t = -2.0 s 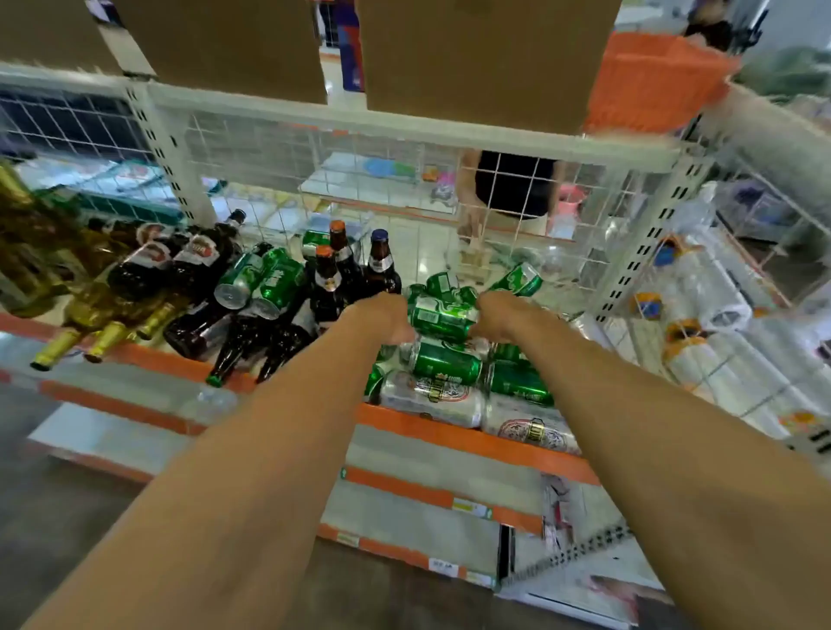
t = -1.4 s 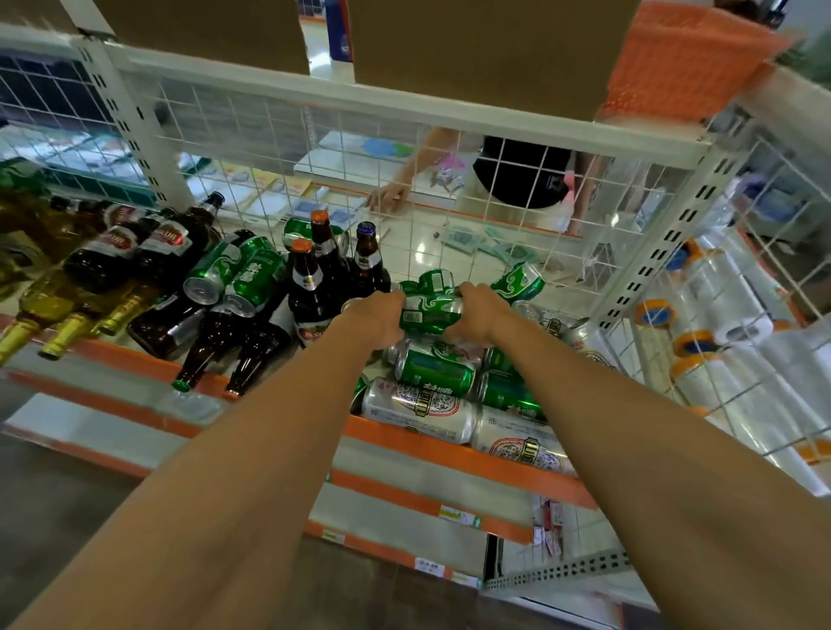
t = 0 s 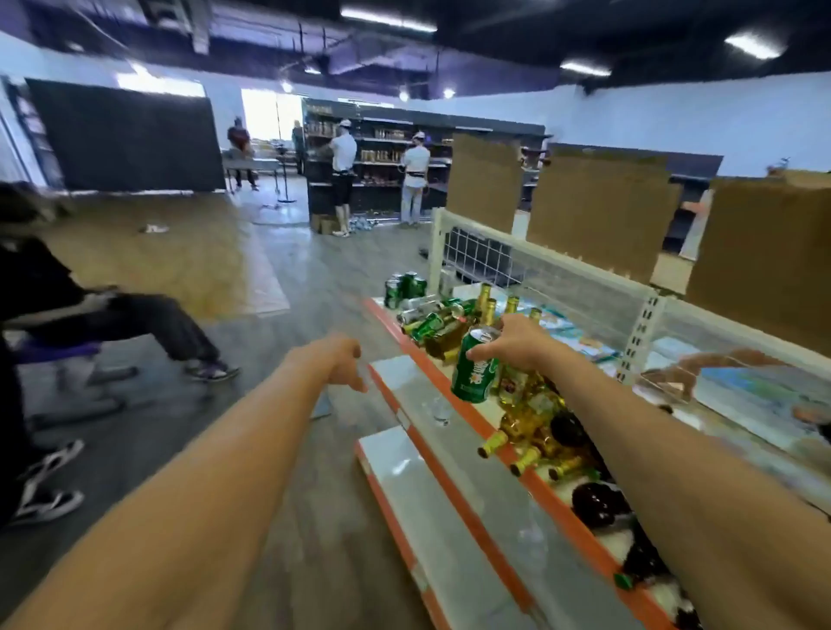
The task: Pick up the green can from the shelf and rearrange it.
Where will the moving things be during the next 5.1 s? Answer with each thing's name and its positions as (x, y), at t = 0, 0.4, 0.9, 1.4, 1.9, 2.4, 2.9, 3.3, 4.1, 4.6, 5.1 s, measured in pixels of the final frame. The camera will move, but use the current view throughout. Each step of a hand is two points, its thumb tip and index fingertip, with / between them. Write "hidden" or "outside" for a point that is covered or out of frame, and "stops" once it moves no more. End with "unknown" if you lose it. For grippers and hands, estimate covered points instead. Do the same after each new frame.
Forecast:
green beer can: (475, 365) (401, 321) (381, 283) (380, 261) (383, 247) (375, 270) (381, 282) stops
green beer can: hidden hidden hidden hidden hidden hidden hidden hidden (450, 285) (465, 306) (464, 305)
left hand: (368, 387)/(354, 352) (302, 343)/(293, 319) (319, 292)/(312, 277) (330, 268)/(327, 256) (372, 253)/(373, 242) (374, 277)/(376, 271) (379, 289)/(380, 285) (380, 284)/(388, 280) (444, 277)/(452, 274) (449, 289)/(453, 290) (440, 283)/(445, 283)
right hand: (466, 353)/(493, 337) (392, 312)/(408, 304) (374, 278)/(387, 272) (373, 256)/(384, 252) (377, 241)/(388, 241) (389, 242)/(400, 244) (409, 266)/(421, 269) (415, 275)/(425, 280) (462, 280)/(465, 291) (469, 293)/(477, 300) (461, 291)/(475, 296)

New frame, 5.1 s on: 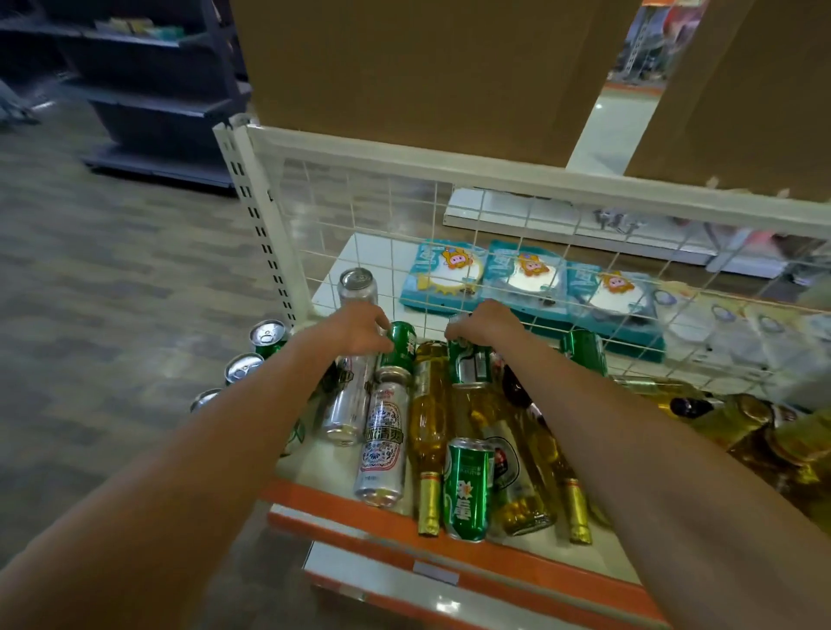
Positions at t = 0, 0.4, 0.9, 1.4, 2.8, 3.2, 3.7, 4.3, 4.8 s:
green beer can: (469, 360) (400, 336) (302, 419) (307, 449) (305, 447) (305, 447) (305, 447) hidden hidden
tall silver beer can: (357, 288) (357, 288) (357, 288) (357, 288) (361, 301) (356, 299) (430, 248) hidden hidden
left hand: (394, 347)/(387, 328) (382, 373)/(372, 316) (308, 454)/(296, 397) (308, 467)/(289, 417) (373, 307)/(345, 276) (367, 305)/(343, 276) (491, 209)/(435, 160) unknown
right hand: (448, 336)/(473, 326) (376, 329)/(414, 314) (296, 371)/(339, 355) (352, 411)/(386, 396) (400, 315)/(419, 315) (425, 333)/(444, 333) (471, 370)/(506, 366) unknown

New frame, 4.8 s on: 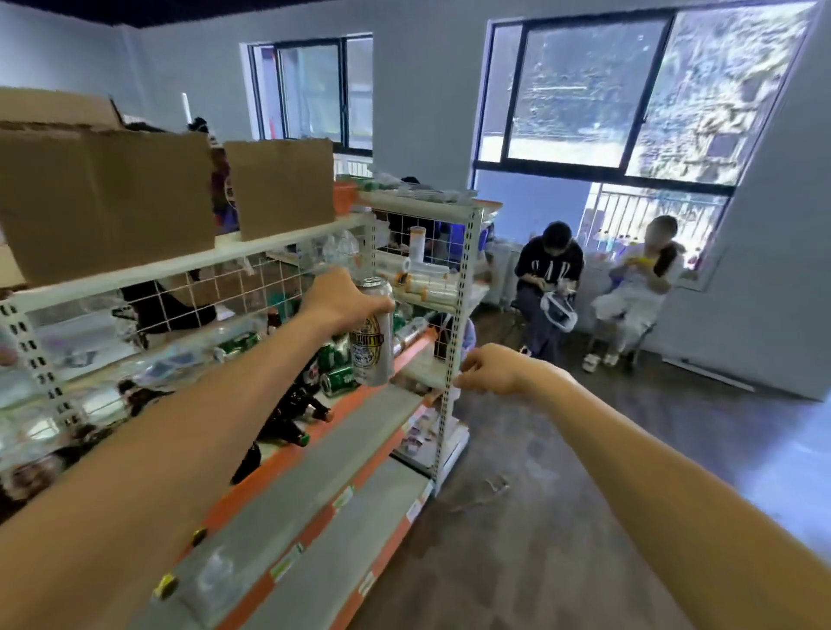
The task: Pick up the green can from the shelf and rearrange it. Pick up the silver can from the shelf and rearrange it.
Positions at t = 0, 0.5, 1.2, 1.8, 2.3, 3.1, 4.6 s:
tall silver beer can: (373, 333) (416, 274) (419, 256) (416, 287) stops
tall silver beer can: hidden hidden (411, 329) (411, 329) (411, 329) (413, 329) (421, 301)
left hand: (394, 301)/(362, 296) (434, 258)/(416, 250) (428, 245)/(415, 243) (404, 280)/(394, 280) (405, 289)/(401, 290) (401, 333)/(399, 329) (369, 320)/(364, 318)
right hand: (453, 382)/(468, 389) (435, 293)/(442, 285) (410, 262)/(417, 254) (409, 297)/(416, 287) (412, 303)/(419, 301) (409, 319)/(419, 331) (391, 317)/(375, 310)

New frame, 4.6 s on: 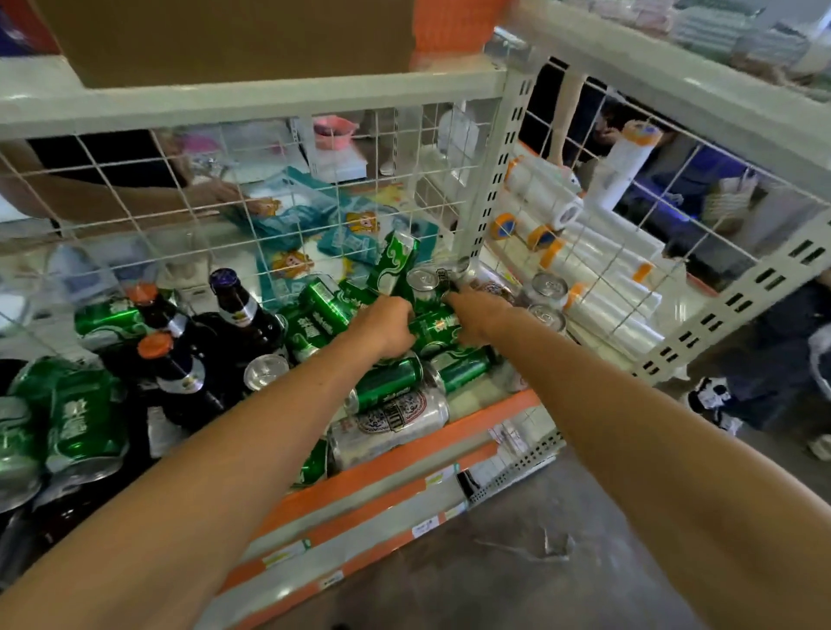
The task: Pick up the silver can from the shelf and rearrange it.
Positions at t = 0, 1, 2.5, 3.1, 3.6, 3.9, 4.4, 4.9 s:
green beer can: (435, 327) (256, 248) hidden hidden hidden hidden outside hidden
left hand: (409, 337)/(408, 322) (103, 318)/(58, 282) unknown
right hand: (467, 336)/(448, 303) (222, 246)/(255, 177) unknown

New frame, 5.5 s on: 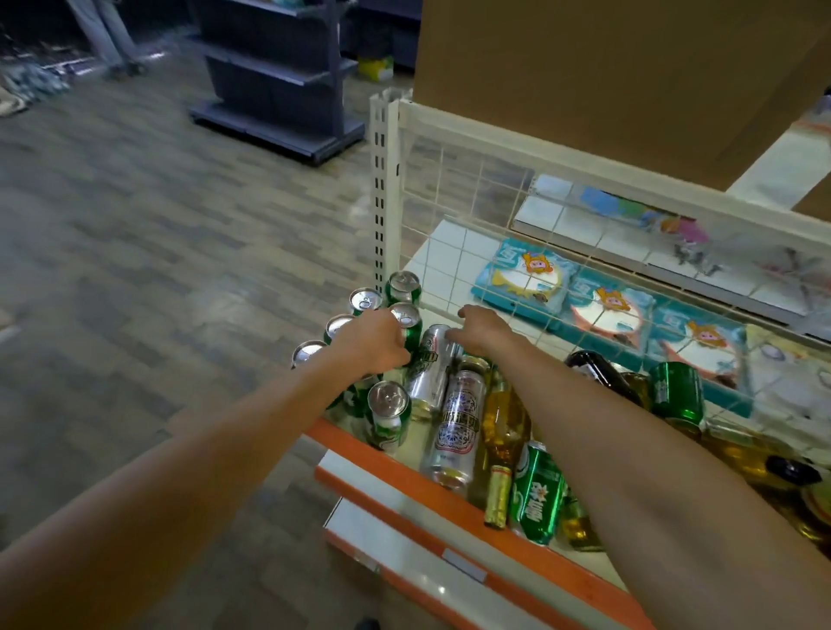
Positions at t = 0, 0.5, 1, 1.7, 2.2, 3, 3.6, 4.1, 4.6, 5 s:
tall silver beer can: (430, 370) (431, 371) (440, 367) (523, 299) outside hidden hidden hidden hidden hidden
left hand: (400, 355)/(389, 359) (399, 352)/(395, 358) (429, 371)/(407, 370) (440, 343)/(424, 342) outside unknown
right hand: (445, 333)/(461, 318) (423, 329)/(440, 337) (431, 317)/(464, 319) (520, 282)/(558, 230) unknown

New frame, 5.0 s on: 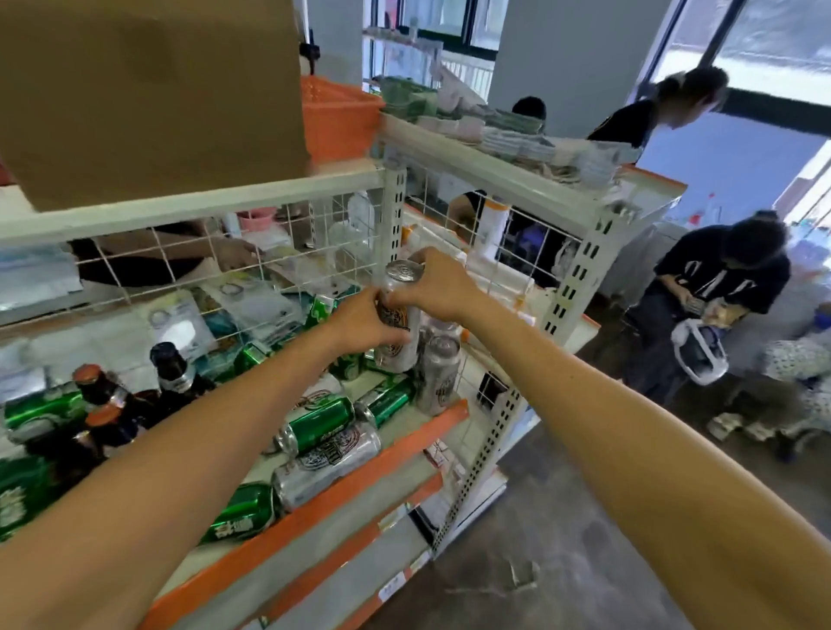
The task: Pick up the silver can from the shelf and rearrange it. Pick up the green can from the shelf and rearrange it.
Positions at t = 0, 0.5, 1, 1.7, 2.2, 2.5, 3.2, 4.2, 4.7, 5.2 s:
tall silver beer can: (399, 317) (360, 346) (360, 359) (357, 352) (358, 359) (358, 359) (358, 359) hidden hidden hidden
green beer can: (316, 425) (316, 425) (316, 425) (316, 425) (311, 420) (301, 422) (98, 347) hidden hidden hidden
left hand: (410, 337)/(395, 307) (374, 358)/(359, 330) (372, 375)/(357, 355) (298, 419)/(284, 408) (285, 450)/(275, 441) (280, 439)/(268, 429) outside unknown
right hand: (384, 302)/(410, 267) (362, 297)/(387, 274) (381, 319)/(398, 306) (329, 403)/(354, 398) (312, 392)/(337, 401) (293, 402)/(313, 402) outside/(81, 258) unknown

